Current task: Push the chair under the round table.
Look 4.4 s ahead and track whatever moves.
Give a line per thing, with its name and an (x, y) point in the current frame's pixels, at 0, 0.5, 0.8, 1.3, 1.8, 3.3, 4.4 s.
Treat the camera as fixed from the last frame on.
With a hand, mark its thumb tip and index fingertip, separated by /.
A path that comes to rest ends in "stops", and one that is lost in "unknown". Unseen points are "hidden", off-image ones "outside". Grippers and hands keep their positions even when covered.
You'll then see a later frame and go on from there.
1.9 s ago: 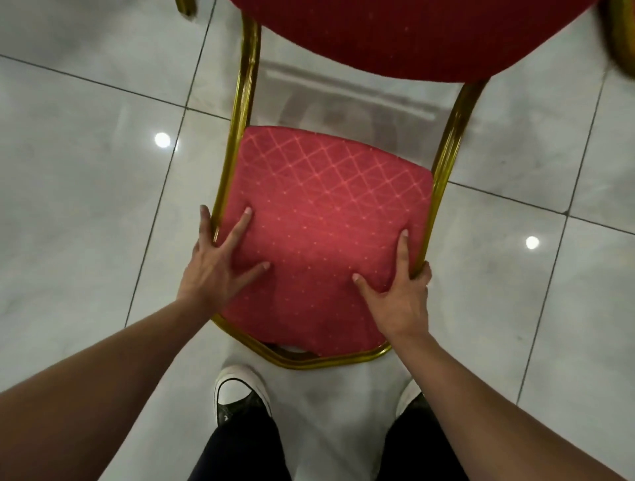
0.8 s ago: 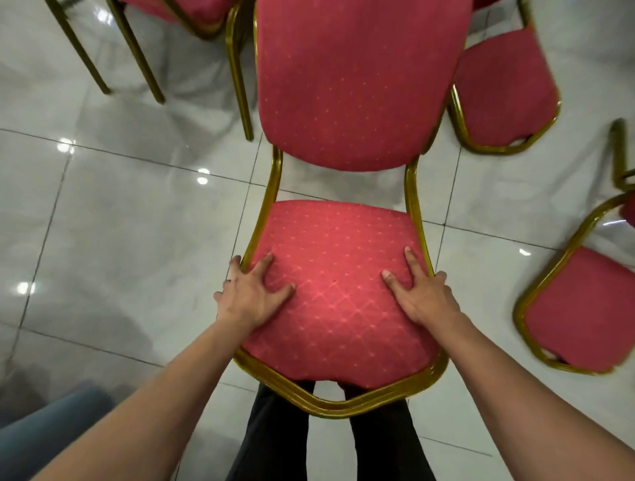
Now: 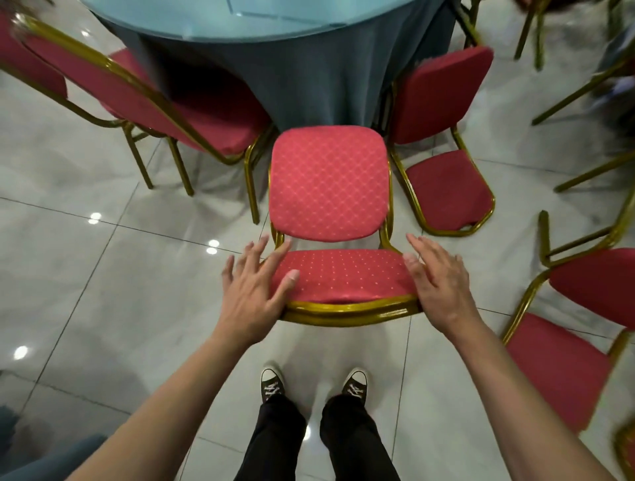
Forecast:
red banquet chair with gold frame: (332, 233) (333, 205) (334, 187) (327, 177) (323, 170) (318, 104) (335, 101)
left hand: (293, 269)/(289, 240) (308, 228)/(297, 198) (307, 183)/(293, 153) (303, 148)/(287, 117) (299, 125)/(284, 92) (284, 6)/outside outside
right hand: (411, 254)/(406, 235) (390, 234)/(398, 199) (383, 193)/(396, 155) (379, 154)/(388, 124) (374, 122)/(387, 99) (350, 2)/outside outside

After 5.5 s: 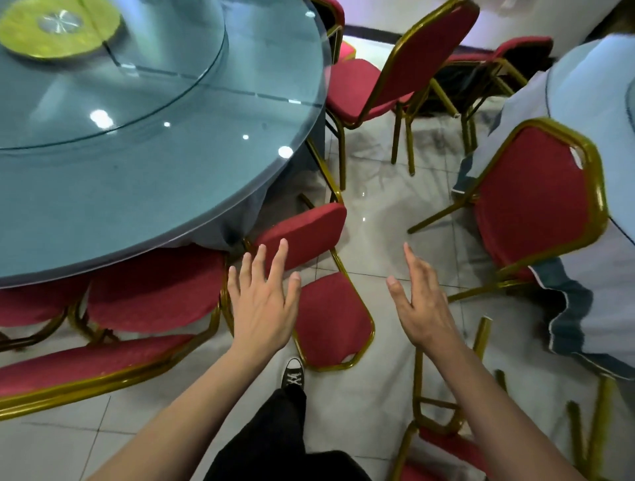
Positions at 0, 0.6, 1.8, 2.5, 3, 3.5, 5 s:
red banquet chair with gold frame: (317, 273) (317, 273) (317, 273) (316, 286) (338, 281) (364, 271) (422, 204)
left hand: (296, 271)/(283, 238) (349, 240)/(328, 220) (331, 322)/(316, 315) (324, 333)/(305, 326) (353, 338)/(331, 332) (380, 331)/(353, 326) (426, 218)/(388, 206)
right hand: (395, 275)/(411, 241) (430, 234)/(432, 206) (360, 302)/(358, 287) (353, 314)/(357, 295) (387, 309)/(387, 291) (419, 289)/(421, 271) (477, 195)/(460, 176)

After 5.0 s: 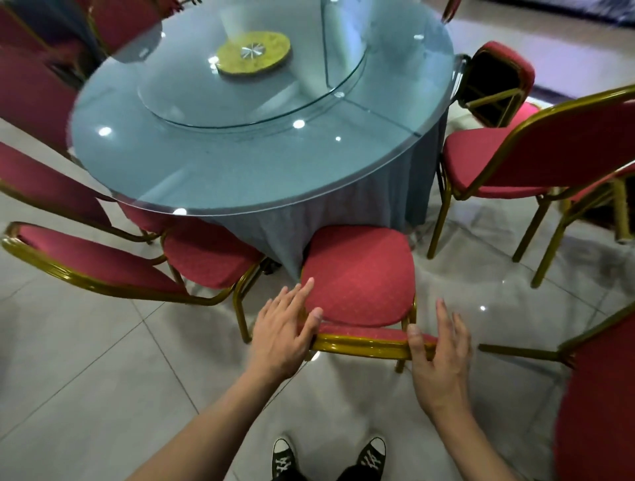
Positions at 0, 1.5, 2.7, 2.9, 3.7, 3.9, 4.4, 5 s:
red banquet chair with gold frame: (359, 298) (329, 264) (335, 206) (335, 196) (344, 252) stops
left hand: (318, 309)/(313, 277) (319, 288)/(307, 260) (301, 196)/(288, 181) (300, 186)/(288, 172) (305, 174)/(290, 168) (322, 141)/(308, 139) (469, 44)/(452, 40) outside
right hand: (413, 327)/(437, 297) (409, 273)/(415, 249) (373, 185)/(382, 172) (372, 173)/(382, 161) (375, 166)/(380, 153) (397, 136)/(402, 122) (552, 60)/(569, 36) outside

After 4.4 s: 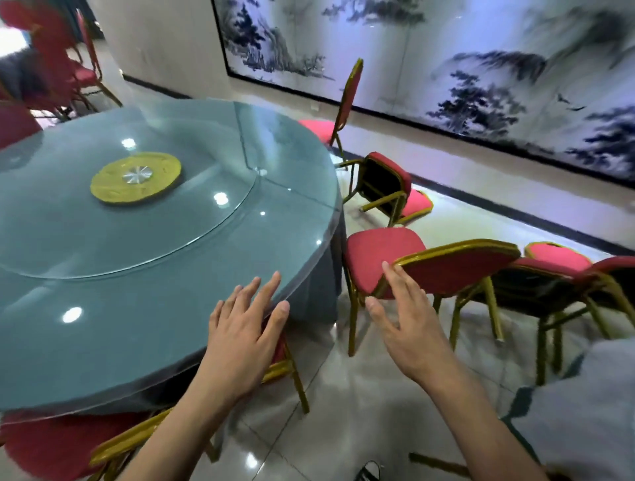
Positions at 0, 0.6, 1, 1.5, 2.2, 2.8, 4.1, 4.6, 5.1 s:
red banquet chair with gold frame: (417, 266) (417, 266) (417, 266) (417, 266) (417, 266) (419, 261) (408, 267) (396, 252) (396, 235)
left hand: (287, 302)/(284, 270) (459, 264)/(445, 236) (457, 219)/(444, 203) (429, 168)/(421, 158) (446, 196)/(420, 192) (447, 226)/(420, 226) (457, 256)/(424, 260) (427, 248)/(397, 249) (412, 239)/(385, 239)
right hand: (376, 295)/(391, 259) (550, 279)/(567, 252) (551, 224)/(563, 207) (522, 178)/(537, 163) (485, 182)/(475, 165) (498, 226)/(477, 223) (459, 220)/(437, 214) (435, 211)/(415, 213) (425, 206)/(408, 204)

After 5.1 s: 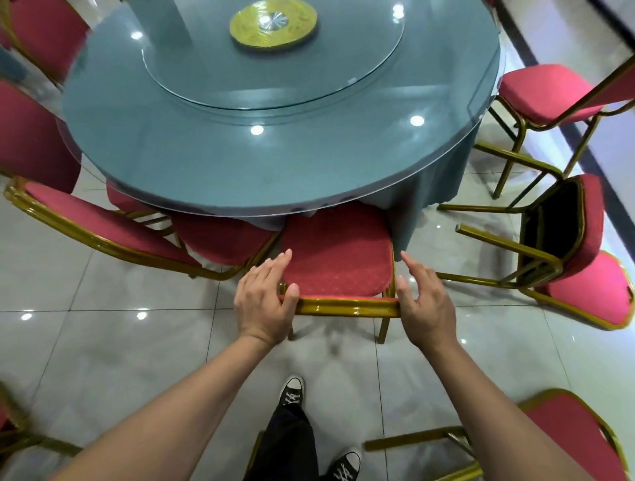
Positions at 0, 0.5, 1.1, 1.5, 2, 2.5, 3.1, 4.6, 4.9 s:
red banquet chair with gold frame: (339, 268) (348, 258) (349, 256) (374, 249) stops
left hand: (291, 281)/(288, 252) (313, 258)/(306, 233) (317, 255)/(305, 224) (324, 229)/(322, 211) (362, 159)/(372, 140) (559, 161)/(554, 139) outside outside outside
right hand: (402, 274)/(404, 253) (413, 248)/(416, 226) (417, 245)/(419, 223) (426, 233)/(438, 204) (493, 183)/(519, 136) outside outside outside outside

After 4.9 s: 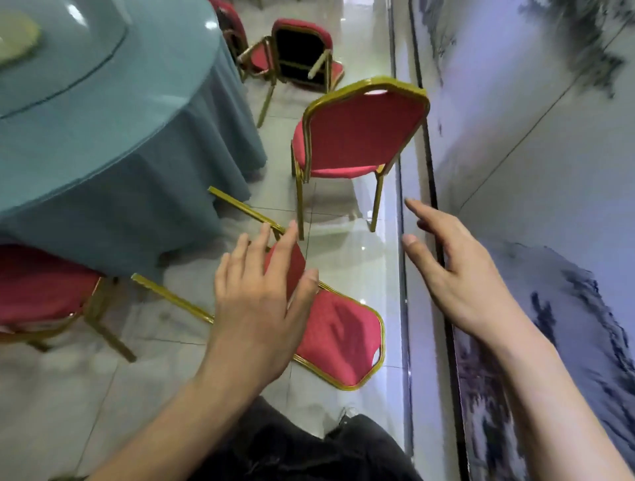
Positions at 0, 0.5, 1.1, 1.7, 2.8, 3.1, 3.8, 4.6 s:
red banquet chair with gold frame: (303, 303) (303, 303) (303, 303) (303, 303) (300, 324) (299, 330) (295, 344) (273, 311)
left hand: (311, 274)/(292, 232) (342, 381)/(313, 334) (349, 382)/(329, 353) (344, 362)/(328, 349) (336, 361)/(315, 351) (332, 369)/(310, 359) (324, 400)/(301, 388) (281, 377)/(259, 360)
right hand: (409, 240)/(407, 203) (402, 292)/(390, 261) (384, 319)/(384, 293) (358, 326)/(355, 309) (350, 328)/(346, 309) (352, 337)/(348, 316) (355, 346)/(354, 319) (333, 320)/(317, 300)

